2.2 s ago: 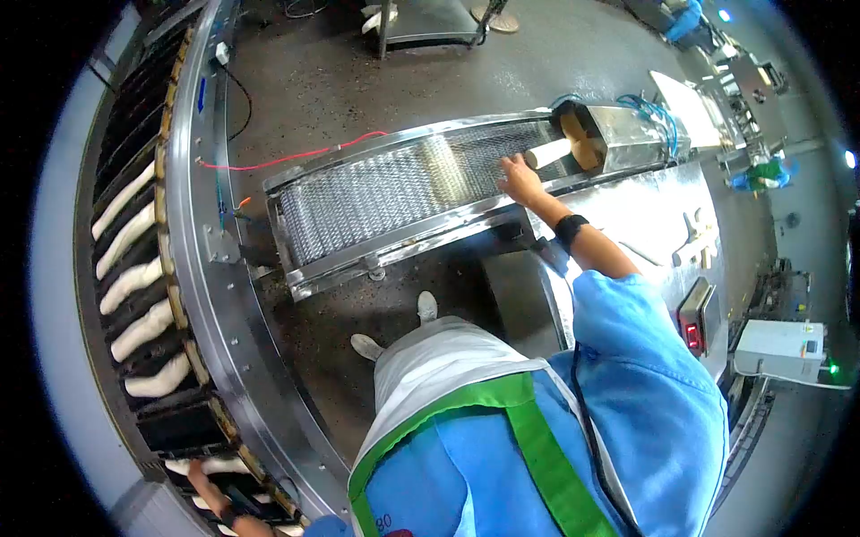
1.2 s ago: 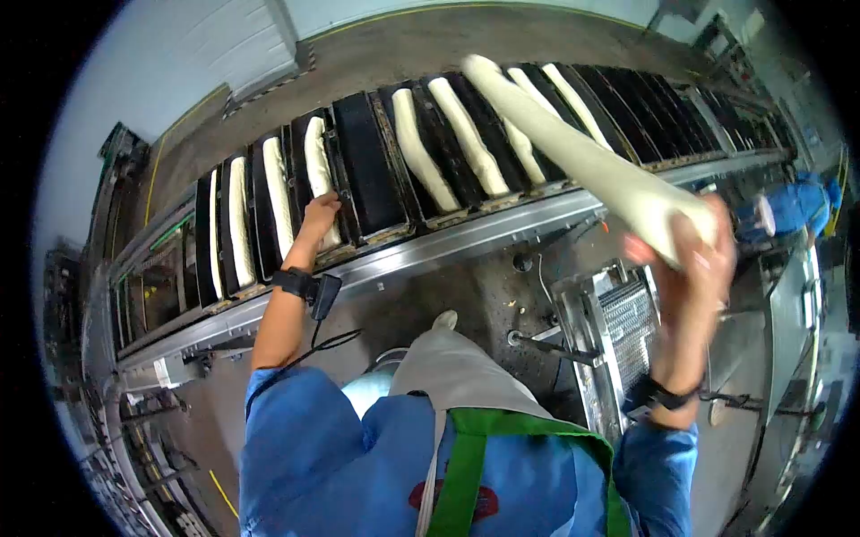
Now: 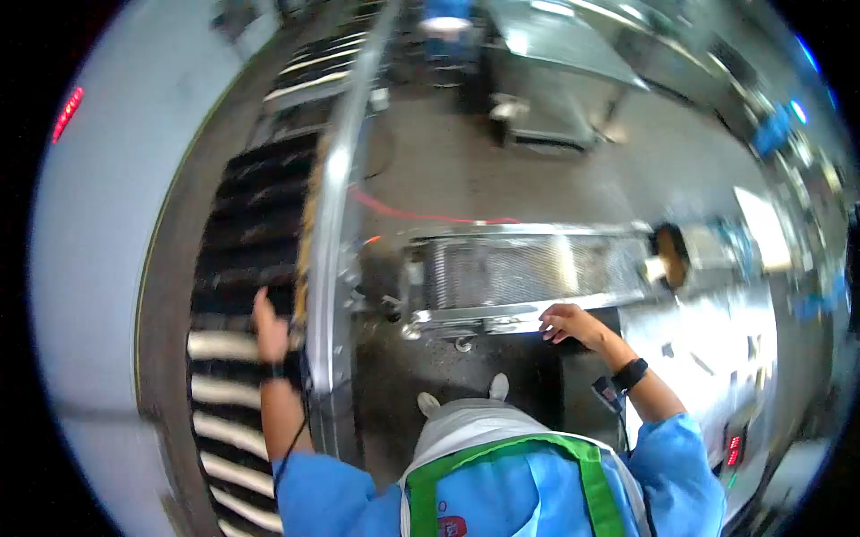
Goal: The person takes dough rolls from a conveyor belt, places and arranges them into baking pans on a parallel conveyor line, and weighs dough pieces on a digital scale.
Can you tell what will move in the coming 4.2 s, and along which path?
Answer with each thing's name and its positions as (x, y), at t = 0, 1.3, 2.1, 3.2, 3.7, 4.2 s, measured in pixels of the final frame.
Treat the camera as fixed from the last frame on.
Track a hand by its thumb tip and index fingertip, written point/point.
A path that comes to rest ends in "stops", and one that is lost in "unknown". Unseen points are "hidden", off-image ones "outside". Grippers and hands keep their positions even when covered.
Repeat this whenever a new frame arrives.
long white dough roll: (654, 268) (608, 263) (454, 201) (265, 293) (285, 248) (285, 248)
left hand: (274, 319)/(266, 287) (301, 262)/(271, 275) (259, 326)/(253, 335) (282, 302)/(280, 294) (314, 266)/(302, 260) (331, 226)/(324, 227)
right hand: (545, 318)/(542, 323) (651, 250)/(651, 243) (454, 181)/(454, 212) (315, 286)/(308, 280) (450, 264)/(443, 251) (557, 233)/(555, 217)

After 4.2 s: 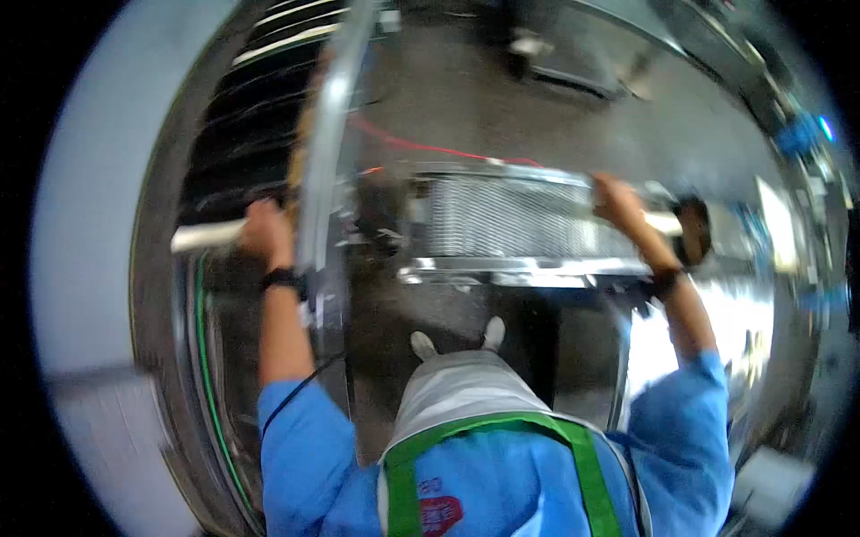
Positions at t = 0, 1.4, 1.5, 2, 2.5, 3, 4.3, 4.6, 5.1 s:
long white dough roll: (648, 220) (243, 184) (243, 184) (243, 184) (243, 184) (228, 197) hidden hidden hidden
long white dough roll: hidden (659, 222) (662, 219) (668, 163) (203, 141) (214, 202) stops
long white dough roll: hidden hidden hidden hidden hidden hidden (671, 229) (666, 194) (219, 126)
left hand: (274, 205)/(266, 206) (259, 214)/(252, 214) (254, 217)/(248, 217) (279, 217)/(274, 217) (265, 226)/(262, 227) (265, 225)/(261, 224) (265, 230)/(265, 228) (269, 225)/(267, 227) (264, 235)/(259, 235)
right hand: (596, 208)/(594, 184) (611, 238)/(608, 215) (626, 239)/(625, 219) (686, 132)/(689, 109) (303, 80)/(308, 67) (243, 192)/(245, 182) (632, 228)/(633, 214) (670, 169)/(673, 147) (299, 84)/(304, 72)

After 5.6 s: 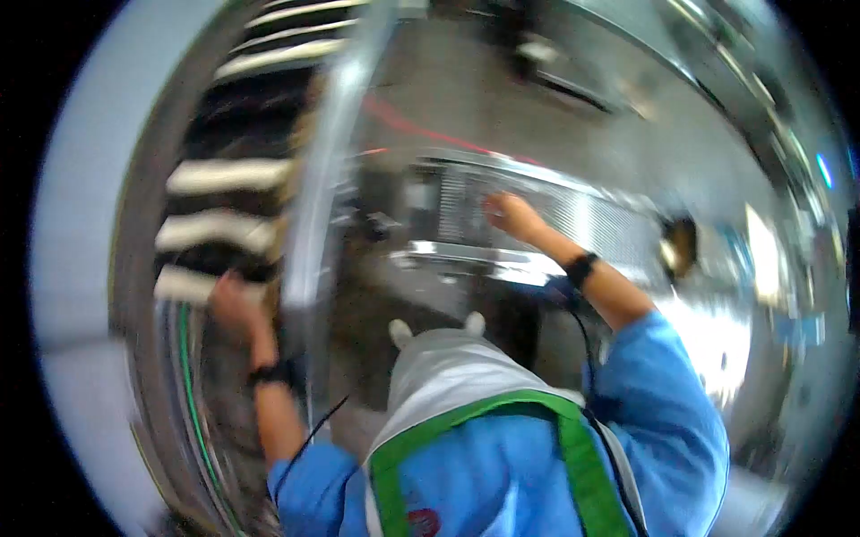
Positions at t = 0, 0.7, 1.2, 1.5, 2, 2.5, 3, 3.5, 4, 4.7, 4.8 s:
long white dough roll: (668, 252) (652, 210) (406, 43) (184, 175) stops
long white dough roll: hidden hidden hidden hidden hidden (685, 190) (677, 180) (617, 15) outside stops
left hand: (231, 278)/(232, 273) (222, 336)/(210, 328) (242, 300)/(227, 290) (238, 253)/(221, 243) (270, 210)/(257, 211) (251, 236)/(238, 245) (244, 227)/(217, 224) (234, 158)/(215, 150) (214, 173)/(202, 172) outside outside
right hand: (492, 220)/(485, 206) (638, 215)/(644, 198) (598, 8)/outside (326, 182)/(315, 166) (639, 222)/(644, 200) (676, 211)/(675, 199) (660, 167)/(660, 153) outside (405, 30)/(344, 10) (594, 91)/(588, 87) (608, 112)/(602, 108)

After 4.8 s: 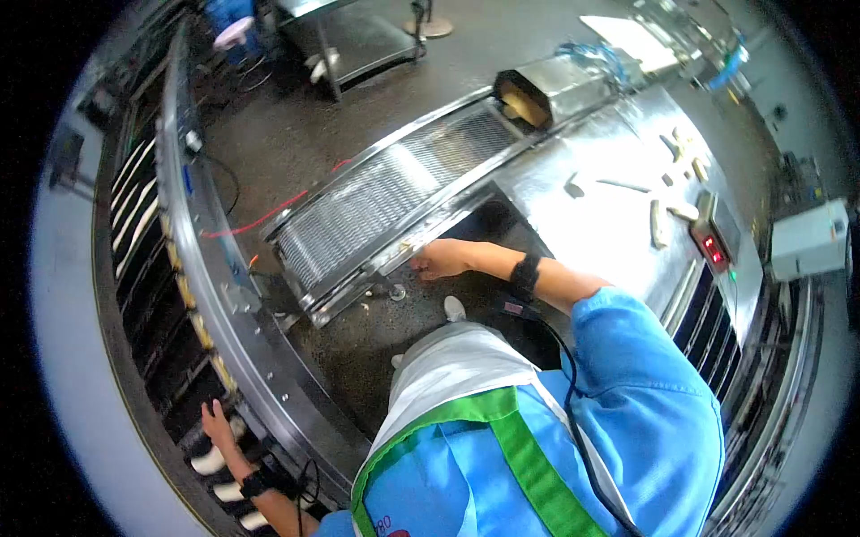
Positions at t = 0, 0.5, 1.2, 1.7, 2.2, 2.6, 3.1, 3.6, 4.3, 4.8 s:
long white dough roll: hidden (512, 104) (470, 105) (406, 103) hidden (130, 386) stops
long white dough roll: hidden hidden hidden hidden hidden hidden (478, 97) (428, 93) (98, 319) (124, 326)
left hand: (213, 402)/(203, 404) (216, 376)/(212, 384) (182, 363)/(189, 364) (173, 290)/(178, 281) (200, 370)/(199, 359) (218, 409)/(215, 401) (171, 315)/(162, 314) (162, 326)/(161, 330) (169, 343)/(168, 344) (168, 348)/(158, 348)
right hand: (426, 278)/(415, 268) (508, 190)/(504, 179) (480, 139)/(468, 105) (413, 114)/(398, 89) unknown

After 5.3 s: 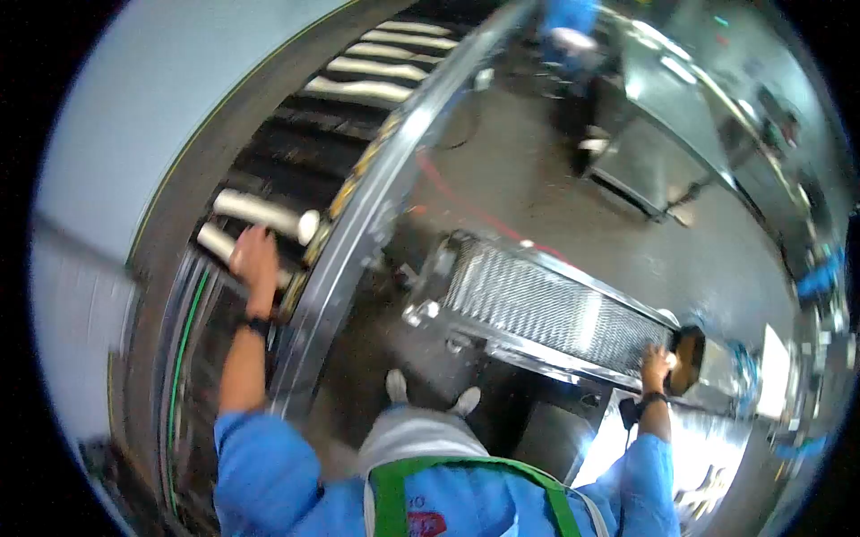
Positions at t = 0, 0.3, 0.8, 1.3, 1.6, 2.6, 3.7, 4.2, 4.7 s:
long white dough roll: (266, 215) (250, 234) (243, 252) stops
long white dough roll: (671, 360) (671, 354) (659, 285) (245, 231) (267, 208) stops
long white dough roll: hidden hidden hidden hidden hidden (664, 330) (295, 173) stops
left hand: (271, 241)/(265, 227) (287, 247)/(270, 234) (289, 276)/(263, 275) (278, 286)/(255, 285) (296, 253)/(282, 258) (330, 212)/(332, 197) (330, 224)/(334, 207) (331, 188)/(324, 184) (322, 220)/(319, 215)
right hand: (645, 363)/(651, 343) (646, 349)/(652, 336) (711, 264)/(715, 246) (302, 235)/(303, 205) (428, 292)/(420, 269) (658, 340)/(661, 328) (494, 231)/(489, 219) (653, 342)/(659, 330) (691, 333)/(691, 329)

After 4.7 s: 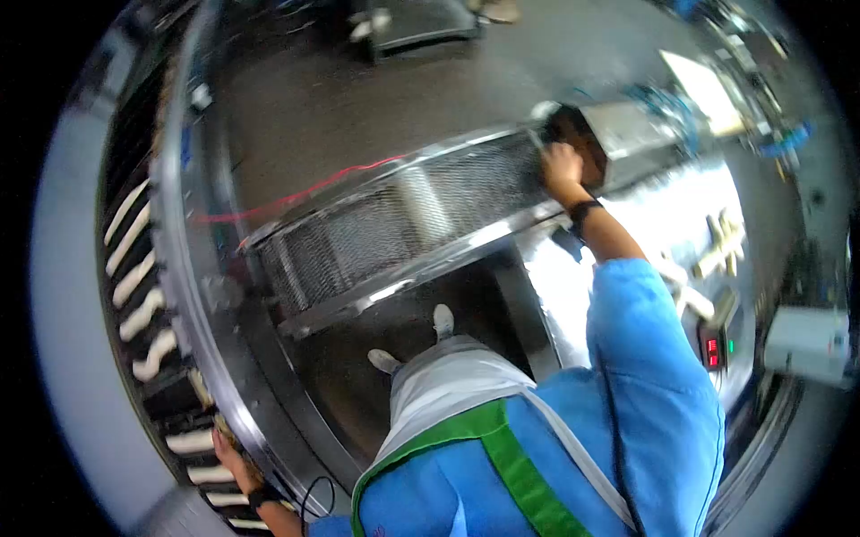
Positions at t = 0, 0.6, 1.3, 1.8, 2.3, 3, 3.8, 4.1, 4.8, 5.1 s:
long white dough roll: (685, 295) (685, 295) (685, 295) (685, 295) (685, 295) (685, 295) (662, 234) (685, 236) (731, 241) (724, 275)
long white dough roll: hidden (396, 148) (180, 396) (180, 396) hidden hidden hidden hidden hidden hidden
long white dough roll: (668, 270) hidden hidden hidden hidden (614, 171) (630, 241) stops
long white dough roll: hidden hidden hidden hidden hidden (518, 70) (518, 70) (518, 70) (512, 81) (623, 107)
left hand: (221, 434)/(218, 426) (236, 431)/(230, 423) (202, 429)/(192, 425) (161, 269)/(151, 260) (182, 180)/(183, 171) (182, 133)/(177, 126) (211, 139)/(202, 134) unknown
right hand: (552, 163)/(549, 157) (440, 72)/(437, 50) (205, 371)/(189, 372) (265, 194)/(261, 187) (404, 184)/(409, 174) (567, 175)/(583, 168) (641, 239)/(655, 245) unknown

